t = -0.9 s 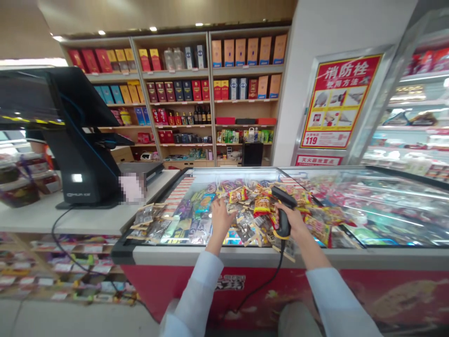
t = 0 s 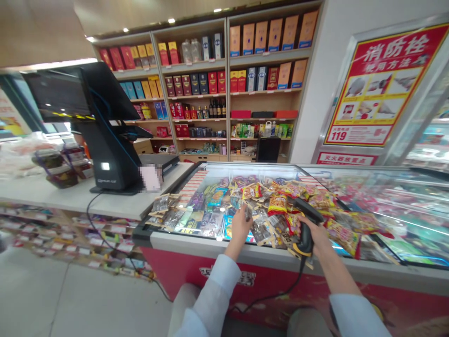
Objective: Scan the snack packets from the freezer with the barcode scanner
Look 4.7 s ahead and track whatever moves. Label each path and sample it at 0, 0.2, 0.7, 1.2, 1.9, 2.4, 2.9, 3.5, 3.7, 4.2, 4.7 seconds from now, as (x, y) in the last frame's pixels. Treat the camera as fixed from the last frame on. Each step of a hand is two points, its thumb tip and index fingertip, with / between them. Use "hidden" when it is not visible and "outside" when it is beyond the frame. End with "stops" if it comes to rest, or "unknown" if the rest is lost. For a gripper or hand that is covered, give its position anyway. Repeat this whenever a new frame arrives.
black and yellow barcode scanner: (307, 224) (305, 225) (303, 222) (293, 217) (284, 219) (283, 219) (284, 220) (285, 218) (276, 214) (223, 211) (202, 214)
clear packet of dark snack: (246, 213) (246, 213) (246, 209) (244, 182) (249, 194) (250, 195) (250, 194) (247, 194) (239, 191) (183, 198) (163, 205)
left hand: (249, 220)/(246, 205) (249, 222)/(247, 205) (249, 216)/(247, 199) (248, 190)/(238, 174) (248, 202)/(246, 187) (250, 203)/(248, 188) (250, 203)/(248, 189) (249, 202)/(247, 188) (239, 199)/(237, 186) (187, 204)/(180, 190) (171, 212)/(173, 207)
right hand: (293, 216)/(300, 220) (293, 216)/(299, 221) (290, 213)/(297, 220) (280, 206)/(287, 217) (272, 209)/(279, 218) (272, 211)/(278, 220) (272, 212)/(278, 221) (274, 209)/(279, 220) (265, 206)/(270, 215) (214, 205)/(219, 211) (196, 211)/(198, 215)

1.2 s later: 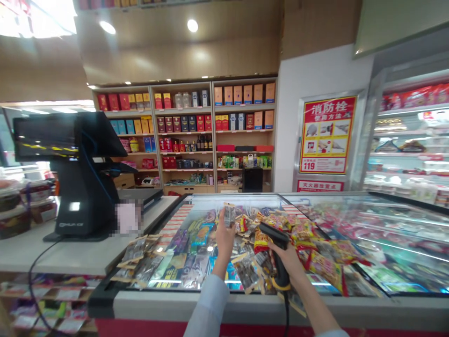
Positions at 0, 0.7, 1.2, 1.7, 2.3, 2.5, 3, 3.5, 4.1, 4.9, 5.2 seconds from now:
black and yellow barcode scanner: (278, 253) (270, 255) (269, 256) (270, 256) (271, 254) (261, 251) (208, 252) (184, 258) (184, 258) (202, 256) (235, 246)
clear packet of dark snack: (229, 216) (235, 229) (236, 230) (236, 229) (233, 230) (224, 227) (164, 240) (138, 250) (137, 252) stops
left hand: (233, 224)/(223, 208) (235, 238)/(231, 222) (237, 240)/(234, 223) (237, 239)/(234, 223) (235, 239)/(233, 223) (225, 236)/(222, 221) (168, 246)/(161, 231) (148, 259)/(151, 251) (144, 262)/(148, 255) (142, 259)/(143, 252) (185, 241)/(182, 233)
right hand: (265, 242)/(272, 253) (258, 245)/(265, 255) (257, 247)/(264, 258) (258, 249)/(265, 259) (259, 245)/(265, 257) (249, 242)/(256, 253) (197, 246)/(202, 252) (177, 254)/(180, 259) (176, 254)/(179, 260) (192, 252)/(195, 258) (224, 240)/(230, 245)

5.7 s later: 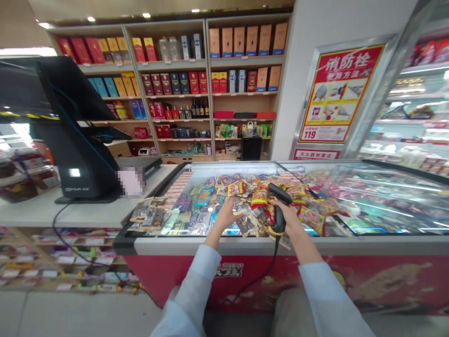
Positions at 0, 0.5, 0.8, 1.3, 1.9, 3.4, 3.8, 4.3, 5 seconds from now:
black and yellow barcode scanner: (279, 207) (281, 212) (281, 212) (280, 212) (277, 211) (278, 212) (278, 212) (240, 207) (201, 213)
clear packet of dark snack: (242, 211) (241, 214) (241, 213) (234, 214) (234, 194) (238, 195) (236, 196) (196, 197) (154, 208)
left hand: (244, 214)/(239, 200) (244, 230)/(235, 212) (247, 222)/(237, 205) (238, 220)/(232, 213) (239, 194)/(236, 197) (242, 195)/(240, 196) (240, 196)/(237, 198) (200, 198)/(197, 202) (163, 209)/(160, 202)
right hand: (269, 200)/(274, 206) (272, 206)/(275, 211) (272, 206)/(276, 211) (271, 205)/(275, 211) (265, 206)/(270, 211) (267, 207)/(272, 213) (266, 205)/(271, 211) (231, 204)/(236, 208) (194, 209)/(197, 213)

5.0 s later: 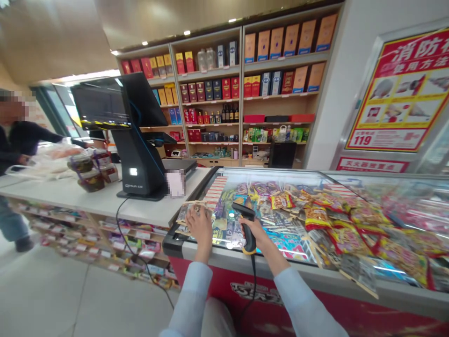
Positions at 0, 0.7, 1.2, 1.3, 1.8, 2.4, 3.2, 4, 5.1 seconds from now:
black and yellow barcode scanner: (247, 225) (246, 224) (263, 228) (274, 229) (350, 234) (364, 246) (360, 239) (355, 241) (261, 228)
clear packet of dark snack: hidden hidden hidden hidden (324, 239) (319, 238) (310, 222) (288, 210) (191, 214)
left hand: (206, 214)/(203, 207) (207, 214)/(203, 207) (208, 217)/(210, 213) (216, 217)/(218, 212) (281, 210)/(283, 208) (311, 236)/(307, 234) (302, 222)/(295, 223) (285, 215)/(284, 212) (192, 212)/(189, 207)
right hand: (239, 219)/(242, 224) (237, 220)/(242, 224) (252, 222)/(257, 228) (262, 221)/(268, 228) (333, 224)/(340, 231) (349, 233)/(351, 238) (345, 226)/(352, 234) (338, 230)/(344, 239) (251, 221)/(254, 226)

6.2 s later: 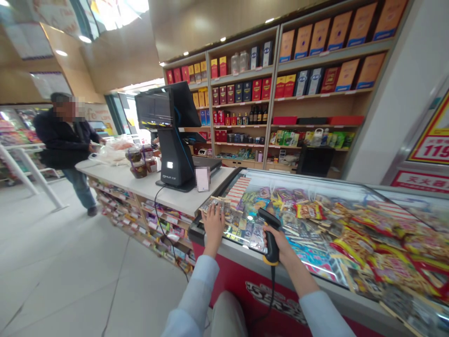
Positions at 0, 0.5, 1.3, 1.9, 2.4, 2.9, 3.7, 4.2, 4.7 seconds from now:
black and yellow barcode scanner: (271, 234) (309, 239) (371, 262) (434, 286) (403, 268) (385, 269) (337, 252) (272, 231) (269, 231)
yellow and red snack packet: (352, 246) (352, 246) (352, 246) (347, 242) (305, 213) (303, 212) (258, 203) (225, 204) (233, 206)
left hand: (221, 212)/(221, 204) (252, 207)/(251, 196) (357, 258)/(348, 231) (348, 258)/(345, 231) (309, 226)/(305, 207) (303, 225)/(301, 208) (263, 213)/(255, 196) (228, 209)/(221, 198) (234, 213)/(231, 203)
right hand: (261, 226)/(265, 232) (297, 231)/(301, 238) unknown

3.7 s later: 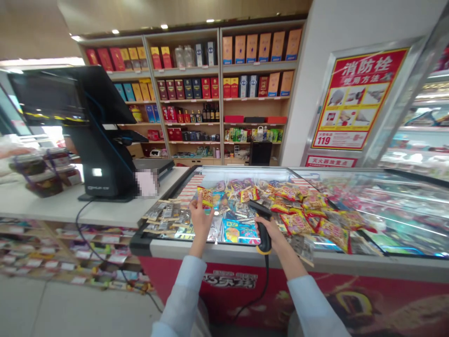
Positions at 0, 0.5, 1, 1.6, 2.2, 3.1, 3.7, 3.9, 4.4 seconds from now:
black and yellow barcode scanner: (262, 224) (217, 222) (215, 222) (213, 224) (276, 224) (300, 225) stops
yellow and red snack packet: (204, 198) (172, 206) (181, 207) stops
left hand: (210, 207)/(201, 192) (176, 211)/(167, 202) (183, 214)/(180, 204) (182, 214)/(178, 205) (219, 200)/(215, 189) (244, 201)/(239, 188) (246, 204)/(243, 196) (245, 199)/(240, 189) (243, 196)/(239, 184)
right hand: (253, 218)/(257, 223) (210, 216)/(213, 221) (207, 216)/(211, 222) (206, 219)/(209, 223) (267, 214)/(271, 221) (290, 214)/(294, 224) (291, 215)/(293, 225) stops

